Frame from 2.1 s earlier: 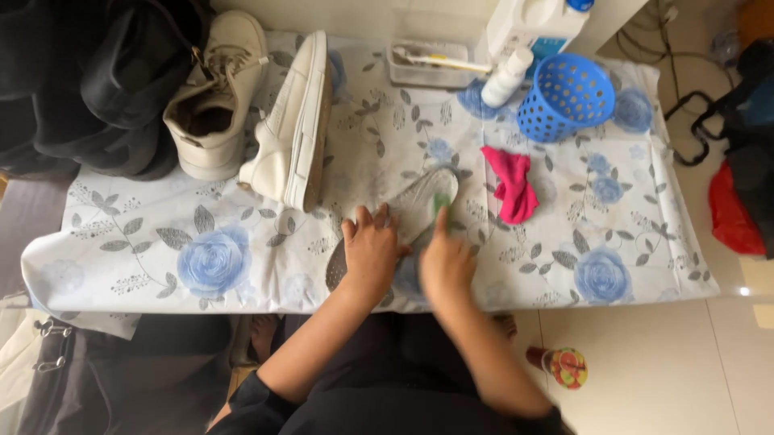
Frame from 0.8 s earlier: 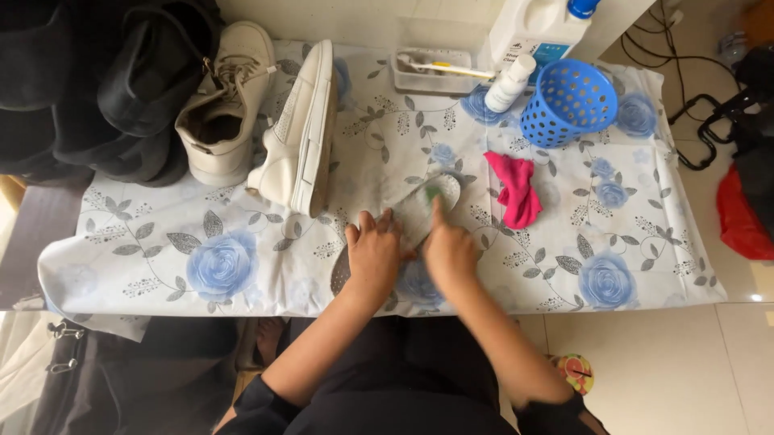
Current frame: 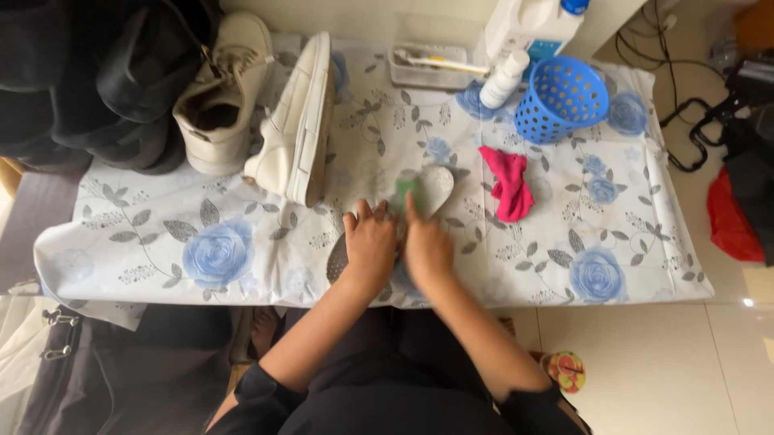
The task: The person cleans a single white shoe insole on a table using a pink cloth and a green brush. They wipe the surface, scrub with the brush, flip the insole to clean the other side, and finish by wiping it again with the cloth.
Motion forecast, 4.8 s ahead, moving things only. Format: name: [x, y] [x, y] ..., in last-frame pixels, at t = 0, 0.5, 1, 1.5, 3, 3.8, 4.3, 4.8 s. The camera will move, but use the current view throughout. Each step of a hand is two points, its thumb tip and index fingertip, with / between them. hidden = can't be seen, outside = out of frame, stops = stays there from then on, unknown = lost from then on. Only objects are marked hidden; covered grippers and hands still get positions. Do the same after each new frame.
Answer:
white shoe insole: [400, 215] [402, 219] [397, 231] [440, 136] [398, 185] stops
green scrub brush: [409, 199] [455, 191] [500, 216] [517, 224] [437, 158] [410, 164] [400, 192] [414, 158]
left hand: [397, 245]/[388, 222] [408, 251]/[392, 223] [432, 198]/[456, 177] [384, 79]/[389, 76] [388, 240]/[378, 230] [374, 231]/[376, 230] [364, 250]/[370, 257] [364, 249]/[368, 256]
right hand: [409, 229]/[406, 197] [458, 217]/[454, 186] [508, 219]/[492, 204] [522, 227]/[509, 216] [444, 174]/[437, 151] [421, 193]/[406, 168] [415, 212]/[399, 187] [422, 187]/[410, 156]

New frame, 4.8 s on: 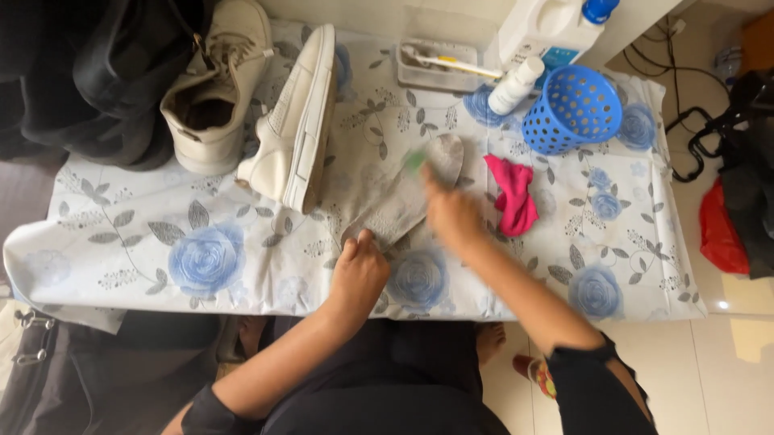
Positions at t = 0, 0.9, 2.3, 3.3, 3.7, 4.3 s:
green scrub brush: [421, 168] [446, 159] [441, 211] [402, 251] [442, 202] [412, 213]
right hand: [427, 199]/[417, 165] [452, 183]/[445, 151] [449, 265]/[434, 231] [426, 285]/[407, 252] [451, 230]/[445, 193] [426, 246]/[414, 210]

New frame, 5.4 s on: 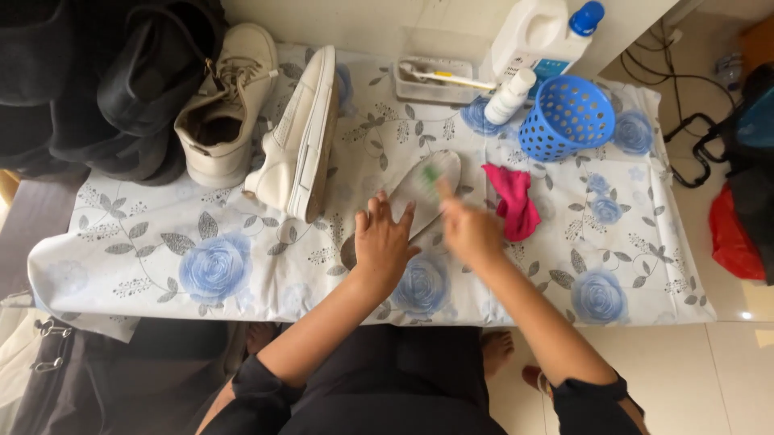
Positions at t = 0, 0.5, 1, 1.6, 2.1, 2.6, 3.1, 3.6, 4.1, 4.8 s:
white shoe insole: [409, 205] [413, 200] [399, 227] stops
green scrub brush: [437, 185] [452, 164] [425, 222] [420, 200] [447, 208] [430, 226] [423, 208] [420, 221] [401, 245] [456, 179]
left hand: [418, 252]/[410, 207] [393, 250]/[382, 235] [386, 271]/[372, 242] [385, 269]/[377, 243] [385, 269]/[376, 244] [383, 266]/[377, 243] [370, 263]/[377, 247] [369, 262]/[375, 244] [379, 265]/[375, 250] [384, 270]/[376, 242]
right hand: [446, 215]/[441, 209] [466, 190]/[456, 156] [429, 241]/[430, 198] [440, 233]/[422, 208] [452, 224]/[453, 197] [436, 228]/[440, 251] [429, 209]/[431, 227] [433, 244]/[428, 241] [417, 255]/[420, 269] [463, 183]/[464, 202]

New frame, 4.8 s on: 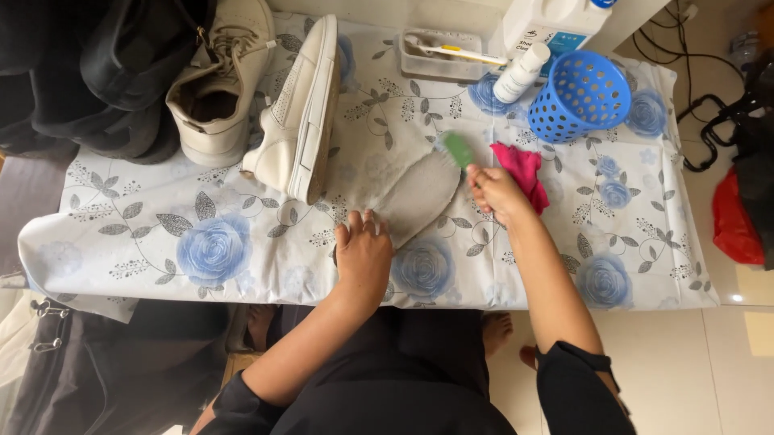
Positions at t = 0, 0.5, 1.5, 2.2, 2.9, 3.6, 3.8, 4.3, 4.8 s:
white shoe insole: [405, 207] [404, 207] [405, 210] [405, 209] [399, 213] [403, 213] [398, 219] stops
green scrub brush: [464, 161] [441, 197] [455, 181] [440, 191] [415, 207] [463, 179] [438, 226] [481, 175] [437, 209]
left hand: [388, 254]/[380, 226] [383, 247]/[385, 236] [384, 248]/[393, 231] [386, 248]/[390, 236] [385, 245]/[390, 234] [384, 246]/[391, 236] [378, 247]/[386, 241] [391, 247]/[390, 244] [382, 240]/[371, 218]
right hand: [472, 166]/[472, 185] [443, 217]/[454, 215] [453, 198]/[468, 202] [442, 206]/[462, 209] [418, 226]/[438, 226] [461, 194]/[479, 205] [443, 246]/[461, 247] [479, 190]/[496, 205] [432, 223]/[457, 235]

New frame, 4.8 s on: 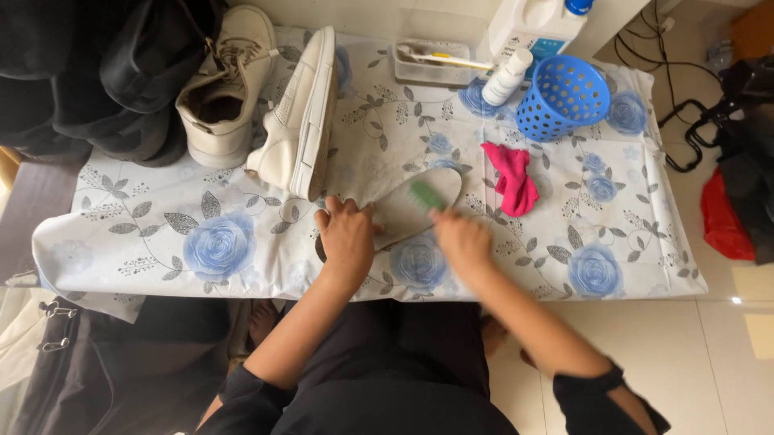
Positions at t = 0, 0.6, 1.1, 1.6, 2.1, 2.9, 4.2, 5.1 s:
white shoe insole: [393, 214] [393, 215] [393, 216] [390, 217] [391, 216] [389, 217] [408, 205] [410, 204]
green scrub brush: [432, 201] [422, 217] [440, 215] [458, 193] [400, 221] [467, 190] [439, 207] [384, 239]
left hand: [381, 232]/[369, 212] [377, 230]/[367, 217] [378, 230]/[366, 218] [377, 232]/[365, 217] [376, 231]/[364, 219] [334, 226]/[332, 227] [355, 227]/[356, 232] [352, 235]/[355, 238]
right hand: [428, 214]/[452, 225] [422, 229]/[442, 241] [438, 235]/[457, 246] [454, 208]/[476, 217] [403, 237]/[424, 243] [476, 204]/[475, 217] [439, 225]/[459, 234] [387, 259]/[410, 265]

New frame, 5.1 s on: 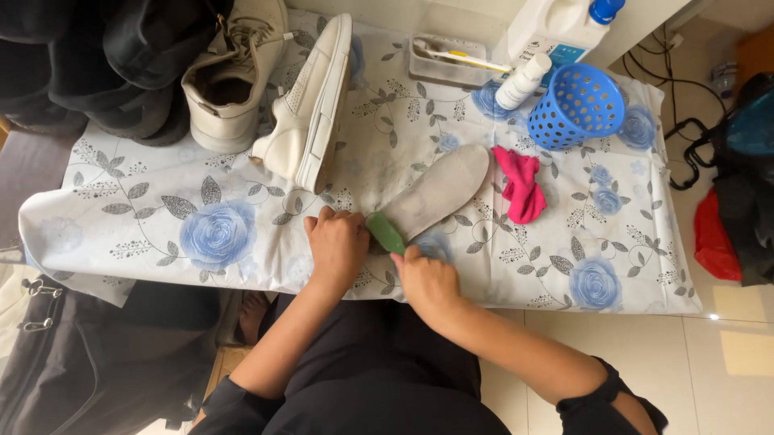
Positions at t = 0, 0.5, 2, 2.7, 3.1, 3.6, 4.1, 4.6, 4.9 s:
white shoe insole: [420, 204] [419, 205] [422, 207] [383, 157] stops
green scrub brush: [389, 238] [432, 192] [433, 196] [414, 165] [413, 152] [413, 221] [406, 152] [408, 202] [406, 179]
left hand: [357, 231]/[360, 235] [366, 228]/[363, 235] [367, 224]/[368, 229] [384, 228]/[387, 207] [391, 227]/[386, 207] stops
right hand: [392, 258]/[415, 266] [431, 207]/[449, 216] [437, 214]/[452, 231] [410, 174]/[418, 196] [410, 170]/[411, 180] [423, 250]/[425, 255] [408, 174]/[415, 177] [415, 231]/[419, 230] [410, 208]/[415, 205]

